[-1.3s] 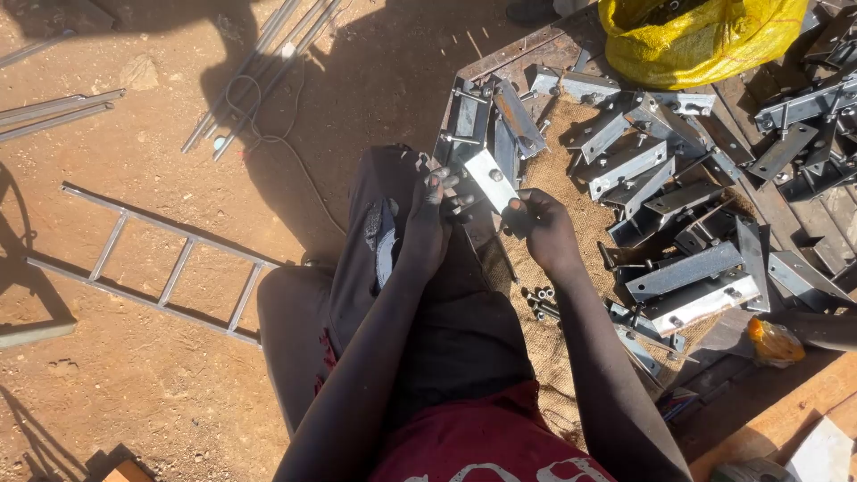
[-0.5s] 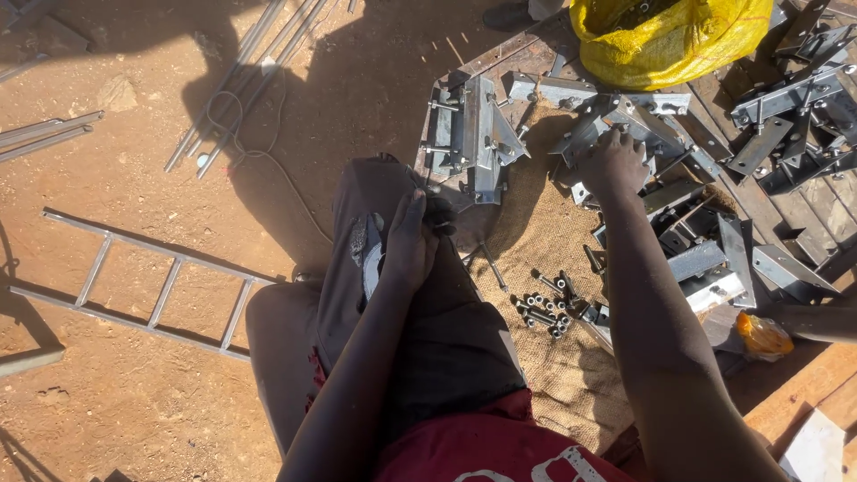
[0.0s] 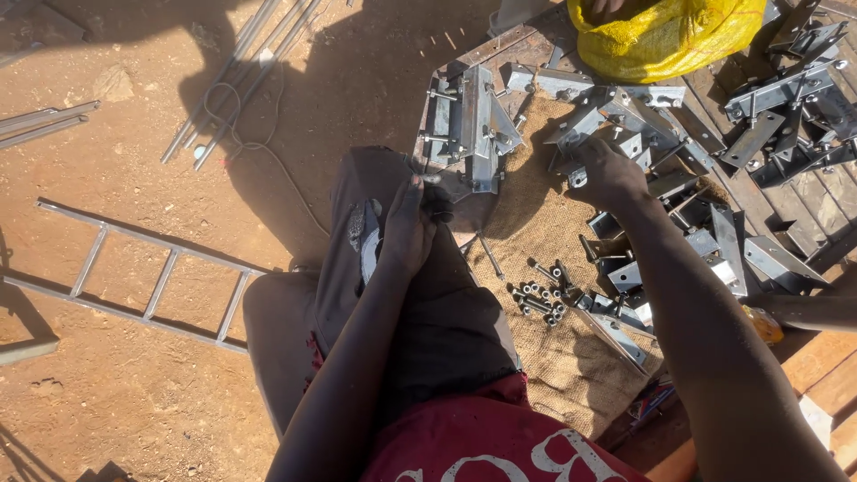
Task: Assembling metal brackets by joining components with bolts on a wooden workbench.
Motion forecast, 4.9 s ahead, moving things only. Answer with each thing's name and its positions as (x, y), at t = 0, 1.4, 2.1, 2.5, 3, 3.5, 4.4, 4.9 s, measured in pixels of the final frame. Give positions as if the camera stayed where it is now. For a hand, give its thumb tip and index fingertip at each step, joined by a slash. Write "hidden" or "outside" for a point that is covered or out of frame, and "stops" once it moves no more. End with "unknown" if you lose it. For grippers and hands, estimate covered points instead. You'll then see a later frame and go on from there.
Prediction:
steel angle bracket with bolts: (605, 159) (454, 207) (437, 193) (431, 193) (429, 198) (430, 205) (426, 200) (432, 214)
left hand: (417, 181)/(434, 178) (404, 166)/(420, 182) (464, 177)/(459, 176) (432, 174)/(434, 167) (419, 168)/(415, 166) (417, 161)/(421, 160) (404, 151)/(424, 159) (431, 164)/(443, 177)
right hand: (562, 198)/(574, 160) (458, 228)/(463, 199) (458, 211)/(465, 206) (538, 242)/(539, 233) (540, 269)/(549, 259) (531, 258)/(542, 251) (536, 238)/(542, 232) (464, 163)/(467, 157)

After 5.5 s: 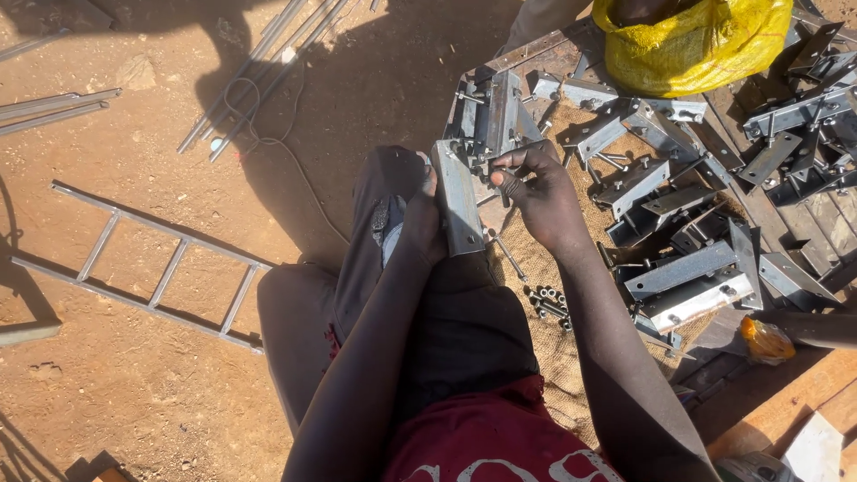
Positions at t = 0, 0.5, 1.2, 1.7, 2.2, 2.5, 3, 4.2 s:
steel angle bracket with bolts: (458, 197) (461, 197) (460, 214) (472, 220) (468, 222) stops
small steel hex nut: hidden hidden hidden (578, 283) (536, 189) (503, 170) (494, 174) (490, 170)
left hand: (447, 161)/(466, 174) (441, 163)/(469, 175) (438, 163)/(440, 181) (470, 160)/(473, 175) (457, 176)/(465, 186) (462, 180)/(467, 192) (468, 177)/(480, 196) (469, 178)/(488, 180)
right hand: (492, 173)/(496, 166) (480, 227)/(486, 216) (477, 244)/(469, 225) (575, 289)/(582, 276) (533, 198)/(536, 184) (498, 180)/(501, 163) (493, 170)/(497, 167) (516, 168)/(514, 136)

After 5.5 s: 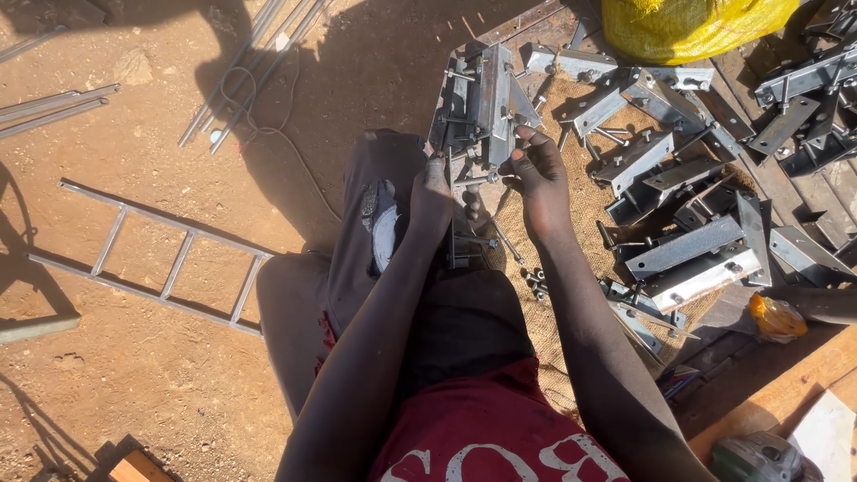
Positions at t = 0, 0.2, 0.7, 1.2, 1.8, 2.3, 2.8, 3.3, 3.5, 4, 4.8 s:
steel angle bracket with bolts: (453, 208) (454, 210) (469, 188) (451, 198) (449, 193) (460, 198) (452, 195) (452, 200) stops
small steel hex nut: hidden hidden hidden hidden hidden (519, 193) (508, 199) (498, 194) (495, 191) (494, 192) (494, 200)
left hand: (445, 159)/(460, 164) (441, 169)/(450, 174) (483, 171)/(494, 161) (478, 196)/(483, 197) (477, 187)/(482, 186) (488, 200)/(489, 197) (500, 199)/(498, 197) (491, 200)/(491, 209) (488, 198)/(490, 206) (491, 193)/(494, 190) (494, 195)/(495, 204)
right hand: (516, 151)/(518, 130) (474, 246)/(478, 236) (500, 209)/(496, 207) (503, 193)/(512, 159) (549, 276)/(547, 266) (514, 201)/(527, 197) (506, 206)/(510, 188) (529, 191)/(517, 166) (525, 199)/(534, 160) (514, 193)/(527, 152) (498, 198)/(494, 199)

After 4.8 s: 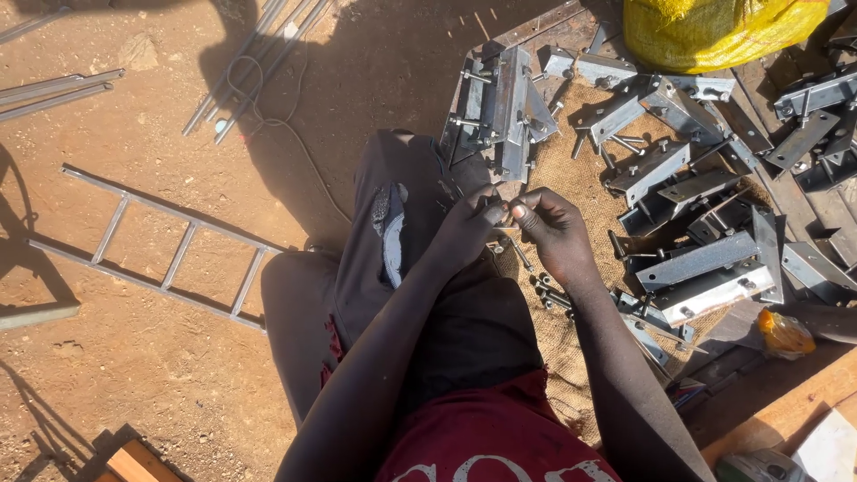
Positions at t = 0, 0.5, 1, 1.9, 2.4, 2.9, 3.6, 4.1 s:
steel angle bracket with bolts: (469, 208) (469, 207) (469, 204) (525, 99) (545, 81) stops
steel angle bracket with bolts: (613, 118) (613, 118) (613, 118) (613, 118) (617, 100) (616, 114) (474, 184) (462, 189)
left hand: (511, 204)/(512, 213) (508, 207)/(513, 213) (513, 208)/(509, 187) (443, 152)/(456, 146) (440, 160)/(456, 158) (446, 159)/(465, 160) (443, 154)/(473, 157) (435, 160)/(454, 193)
right hand: (514, 206)/(510, 207) (507, 212)/(505, 201) (502, 212)/(502, 201) (536, 88)/(553, 88) (600, 110)/(617, 103) (621, 123)/(621, 130) (508, 212)/(495, 211) (565, 266)/(561, 260)

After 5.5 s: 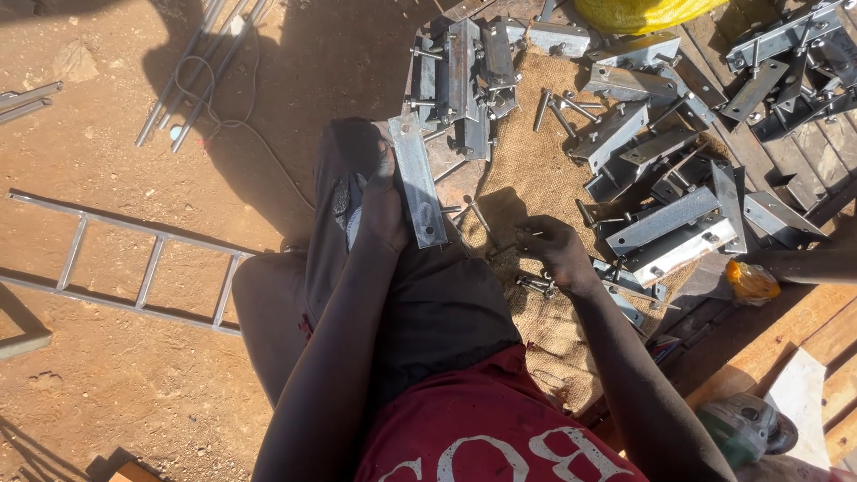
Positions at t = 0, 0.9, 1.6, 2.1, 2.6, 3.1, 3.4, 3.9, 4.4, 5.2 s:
steel angle bracket with bolts: (418, 181) (408, 182) (396, 180) (397, 179) (395, 180) (397, 181) (396, 181) (404, 180) (421, 181) (423, 192)
small steel hex nut: (522, 236) (461, 208) (456, 205) (455, 204) (454, 206) (455, 209) (454, 209) (452, 208) (460, 213) (458, 224)
left hand: (388, 141)/(414, 152) (378, 147)/(401, 153) (361, 143)/(397, 163) (365, 148)/(396, 165) (368, 150)/(400, 165) (365, 150)/(403, 162) (365, 152)/(401, 162) (377, 148)/(405, 164) (393, 123)/(427, 145) (398, 134)/(426, 160)
right hand: (511, 230)/(514, 219) (453, 218)/(453, 202) (478, 192)/(449, 188) (468, 206)/(449, 178) (461, 221)/(453, 191) (468, 217)/(455, 210) (474, 211)/(460, 216) (484, 225)/(487, 208) (464, 163)/(468, 152) (453, 153)/(457, 143)

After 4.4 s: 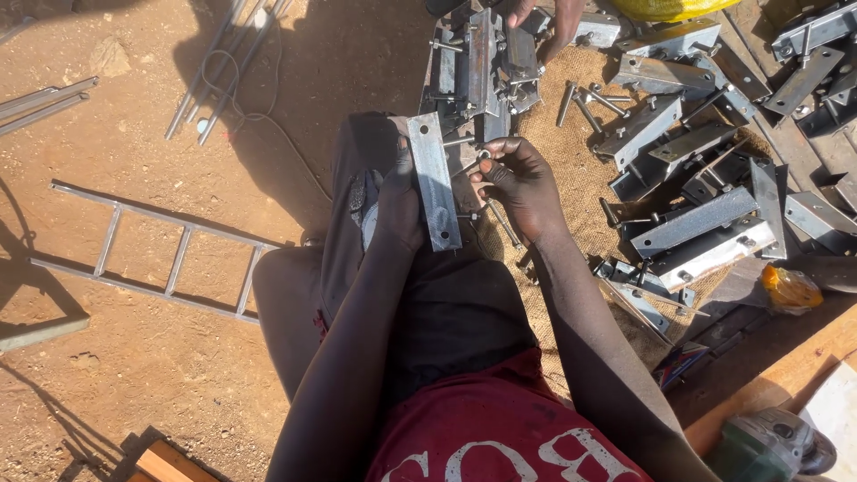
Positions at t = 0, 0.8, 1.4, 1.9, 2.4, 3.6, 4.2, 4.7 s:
small steel hex nut: (483, 155) (472, 145) (475, 148) (461, 136) (462, 143) (455, 142) hidden hidden
left hand: (408, 122)/(443, 145) (413, 134)/(441, 161) (419, 140)/(445, 161) (393, 144)/(429, 159) (398, 148)/(428, 166) (405, 149)/(430, 165) (410, 144)/(432, 169) (420, 156)/(432, 162)
right hand: (482, 162)/(486, 151) (470, 152)/(475, 141) (476, 142)/(480, 155) (497, 152)/(497, 111) (495, 141)/(495, 109) (507, 151)/(495, 131) (565, 246)/(573, 241) (526, 261)/(529, 251)

